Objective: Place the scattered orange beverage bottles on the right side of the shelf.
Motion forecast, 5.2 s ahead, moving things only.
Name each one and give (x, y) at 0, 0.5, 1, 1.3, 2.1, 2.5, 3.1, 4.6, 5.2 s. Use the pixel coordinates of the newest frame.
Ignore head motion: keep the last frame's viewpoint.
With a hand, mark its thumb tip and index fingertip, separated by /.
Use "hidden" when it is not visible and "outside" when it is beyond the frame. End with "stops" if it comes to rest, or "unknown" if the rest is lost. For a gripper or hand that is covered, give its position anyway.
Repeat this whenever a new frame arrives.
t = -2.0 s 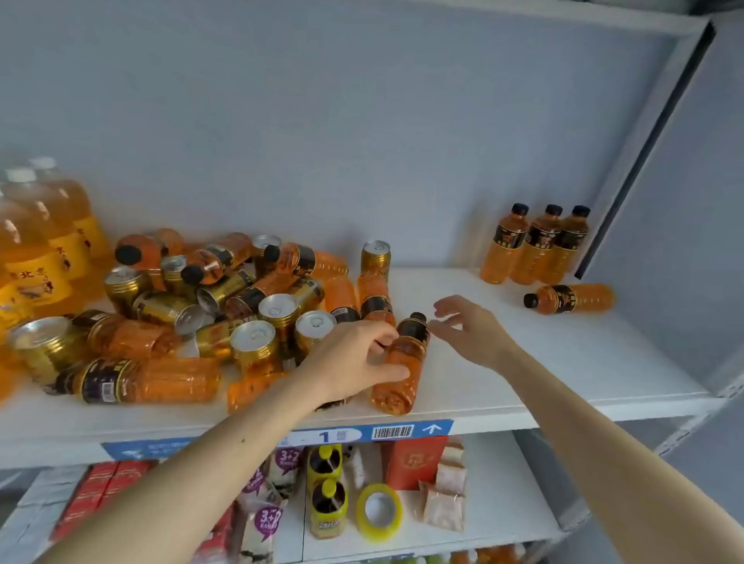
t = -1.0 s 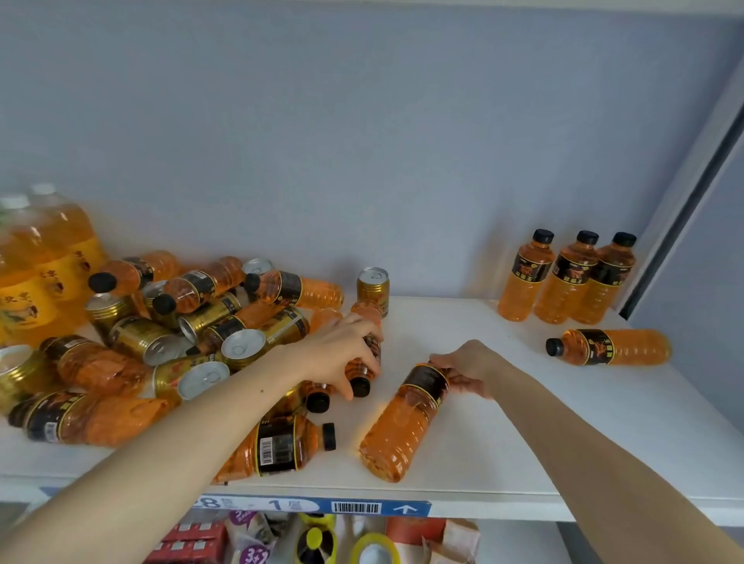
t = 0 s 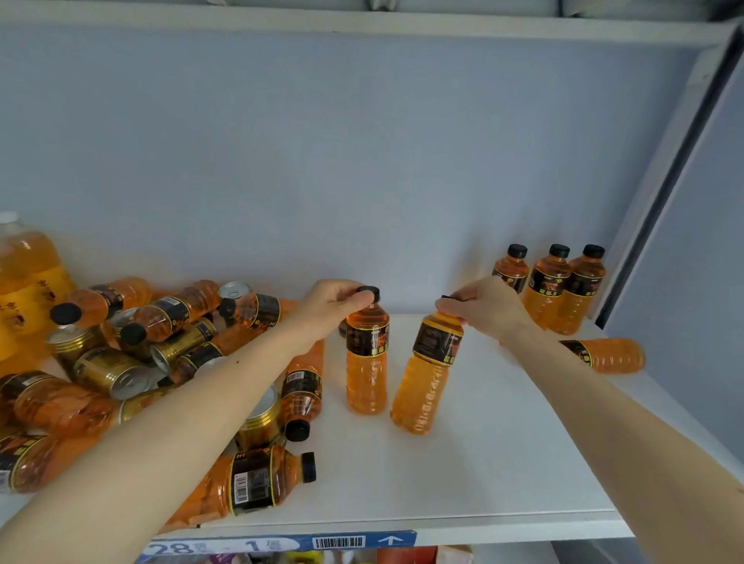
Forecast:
orange drink bottle with black cap: (427, 370) (424, 367) (453, 368) (515, 368) (559, 354) (562, 355) (635, 370) (605, 317) (600, 317)
orange drink bottle with black cap: (367, 352) (368, 356) (389, 341) (433, 326) (474, 297) stops
orange drink bottle with black cap: (602, 356) (602, 356) (602, 356) (602, 356) (602, 356) (602, 356) (575, 356) (569, 320) (559, 313)
left hand: (373, 296)/(379, 296) (375, 306)/(386, 285) (400, 297)/(406, 274) (448, 285)/(451, 266) (484, 260)/(484, 243) (489, 259)/(475, 234) (550, 371)/(543, 352) (584, 277)/(588, 258) (576, 273)/(581, 254)
right hand: (439, 297)/(447, 307) (415, 316)/(421, 305) (461, 322)/(470, 317) (511, 320)/(521, 319) (545, 311)/(553, 308) (551, 312)/(563, 311) (624, 321)/(634, 318) (600, 275)/(610, 274) (599, 275)/(610, 272)

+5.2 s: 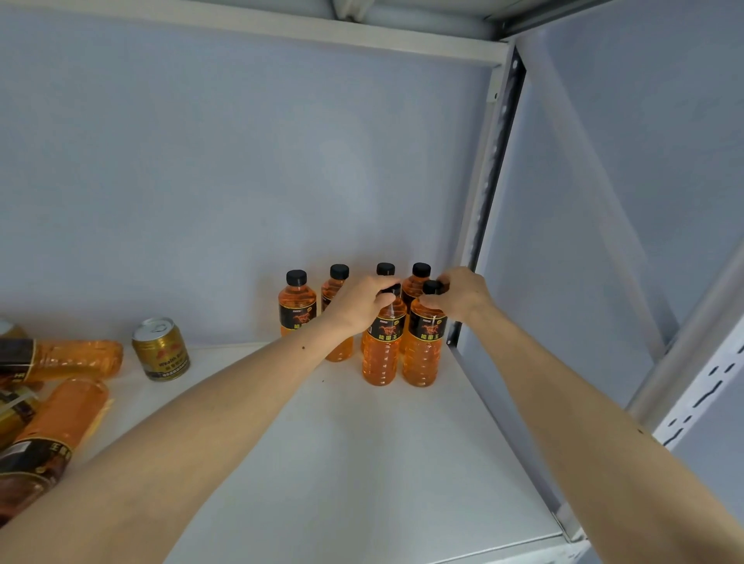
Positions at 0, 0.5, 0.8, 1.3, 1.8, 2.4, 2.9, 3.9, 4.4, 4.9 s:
orange drink bottle with black cap: (49, 359) (49, 359) (49, 359) (49, 359) (49, 359) (52, 353) (58, 348) (54, 349) (49, 359) (85, 367)
orange drink bottle with black cap: (49, 442) (49, 442) (49, 442) (49, 442) (49, 442) (49, 442) (49, 442) (83, 446) (77, 400) (124, 390)
left hand: (391, 295)/(400, 274) (339, 273)/(341, 269) (234, 291)/(242, 277) (47, 325)/(62, 306) outside outside outside outside (9, 315)/(27, 300) (69, 318)/(89, 297)
right hand: (418, 295)/(434, 290) (377, 257)/(384, 242) (279, 269)/(284, 254) (139, 307)/(155, 294) (75, 345)/(95, 328) (15, 417)/(63, 379) (12, 447)/(24, 429) (32, 538)/(27, 483) (22, 411)/(48, 385) (78, 322)/(132, 342)

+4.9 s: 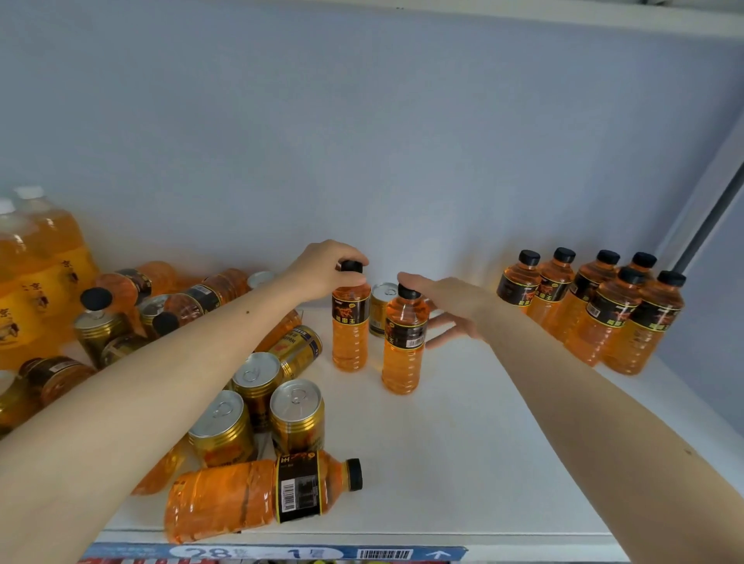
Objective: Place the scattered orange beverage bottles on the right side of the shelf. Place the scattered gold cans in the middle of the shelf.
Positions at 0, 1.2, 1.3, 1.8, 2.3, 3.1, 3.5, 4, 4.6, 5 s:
orange drink bottle with black cap: (350, 319) (506, 334) (526, 333) (535, 327) (529, 316) stops
orange drink bottle with black cap: (403, 341) (567, 338) (577, 334) (576, 324) stops
gold can: (295, 350) (295, 350) (295, 350) (295, 350) (295, 350) (295, 350) (295, 350) (300, 350) (317, 349) (348, 348)
gold can: (258, 385) (258, 385) (258, 385) (258, 385) (258, 385) (258, 385) (258, 385) (258, 385) (259, 385) (276, 370)
left hand: (362, 276)/(369, 260) (521, 294)/(512, 284) (543, 293)/(533, 282) (555, 285)/(540, 274) (542, 278)/(525, 248) (332, 295)/(314, 268) (273, 313)/(269, 301) (290, 326)/(291, 330) (267, 387)/(286, 359) (291, 365)/(302, 334)
right hand: (395, 280)/(406, 301) (572, 296)/(587, 302) (581, 291)/(587, 294) (588, 283)/(583, 275) (575, 260)/(594, 244) (386, 277)/(390, 260) (314, 347)/(303, 319) (308, 367)/(299, 321) (317, 370)/(308, 326) (340, 351)/(349, 328)

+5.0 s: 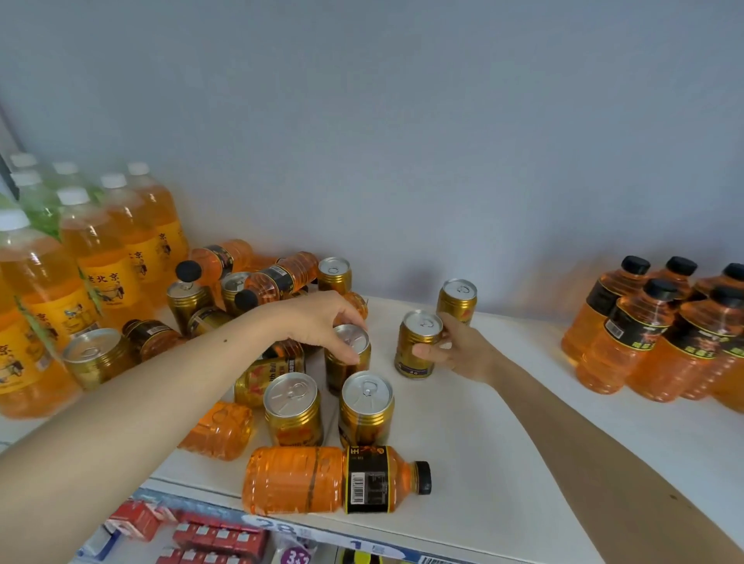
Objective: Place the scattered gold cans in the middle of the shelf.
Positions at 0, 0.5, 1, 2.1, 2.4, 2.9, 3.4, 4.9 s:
gold can: (418, 344) (431, 352) (449, 351) (503, 317) (504, 322) (498, 319) stops
gold can: (346, 358) (362, 343) (376, 337) (417, 304) stops
gold can: (293, 409) (293, 409) (293, 409) (293, 409) (293, 409) (293, 409) (293, 409) (369, 361)
gold can: (366, 408) (366, 408) (366, 408) (366, 408) (366, 408) (366, 408) (366, 408) (446, 387)
left hand: (362, 355)/(372, 324) (382, 331)/(379, 299) (388, 335)/(390, 296) (427, 301)/(420, 280) (425, 303)/(419, 261) (369, 313)/(367, 274) (309, 385)/(323, 345) (383, 351)/(391, 310)
right hand: (410, 346)/(418, 323) (418, 337)/(425, 313) (429, 328)/(455, 322) (498, 311)/(511, 301) (477, 309)/(490, 279) (404, 308)/(412, 285) (342, 382)/(362, 344) (435, 364)/(468, 358)

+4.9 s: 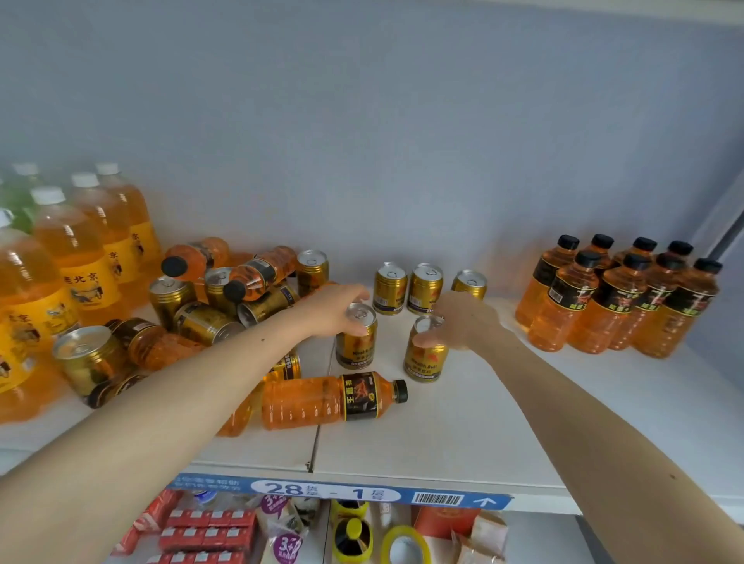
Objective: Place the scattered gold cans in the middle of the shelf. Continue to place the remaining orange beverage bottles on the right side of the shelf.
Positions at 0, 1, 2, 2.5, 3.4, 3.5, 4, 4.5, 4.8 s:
gold can: (356, 337) (420, 314) stops
gold can: (425, 350) (466, 319) stops
orange drink bottle with black cap: (332, 399) (332, 399) (330, 398) (309, 376) (365, 320) (373, 321) (419, 349) (417, 350) (435, 352)
orange drink bottle with black cap: (260, 273) (260, 273) (260, 273) (259, 272) (269, 224) (288, 248) (345, 324) (354, 329) (362, 328)
left hand: (367, 328)/(370, 292) (432, 305)/(428, 277) (278, 335)/(279, 312) (253, 294)/(227, 270) (239, 178)/(229, 182) (271, 192)/(261, 196) (363, 268)/(344, 268) (367, 286)/(369, 275) (376, 279)/(381, 268)
right hand: (413, 335)/(441, 328) (454, 299)/(482, 280) (390, 408)/(379, 386) (367, 333)/(366, 334) (376, 261)/(386, 270) (384, 259)/(396, 270) (410, 283)/(434, 287) (414, 300)/(428, 295) (435, 299)/(459, 301)

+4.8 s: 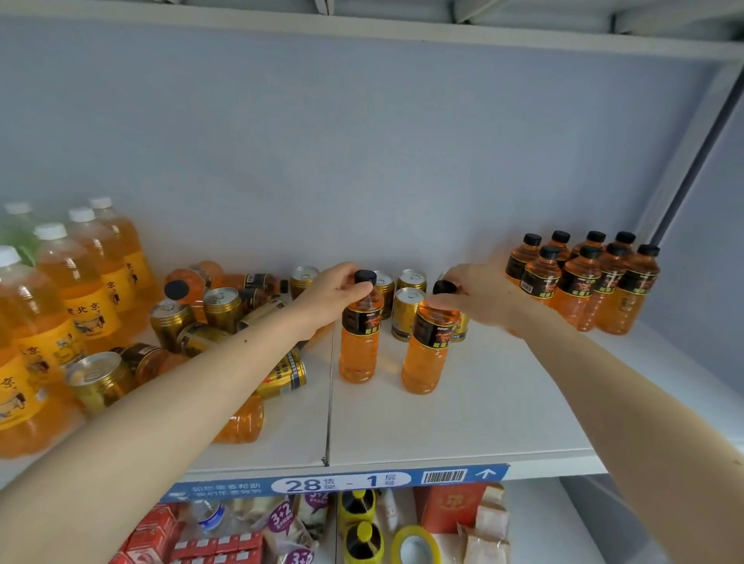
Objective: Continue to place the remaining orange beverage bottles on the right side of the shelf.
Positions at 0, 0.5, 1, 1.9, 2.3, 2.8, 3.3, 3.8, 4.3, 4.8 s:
orange drink bottle with black cap: (430, 341) (549, 344) (682, 327) (686, 311) (682, 309) (682, 309) hidden hidden hidden hidden
orange drink bottle with black cap: (360, 329) (480, 323) (615, 316) (644, 307) (642, 302) (642, 302) hidden hidden hidden hidden
orange drink bottle with black cap: (238, 421) (238, 421) (238, 421) (238, 421) (238, 421) (238, 421) (238, 421) (238, 421) (190, 421) (189, 416)
left hand: (370, 284)/(373, 274) (492, 277)/(491, 270) (629, 274)/(624, 266) (642, 271)/(633, 262) (636, 265)/(619, 253) (505, 295)/(494, 289) (299, 328)/(295, 317) (182, 392)/(176, 364) (142, 445)/(168, 389) (146, 437)/(166, 388)
right hand: (424, 296)/(445, 296) (544, 298)/(567, 304) (667, 289)/(681, 290) (668, 277)/(671, 271) (677, 247)/(676, 240) (526, 265)/(522, 257) (331, 302)/(332, 291) (223, 361)/(219, 344) (259, 376)/(255, 354) (281, 383)/(284, 359)

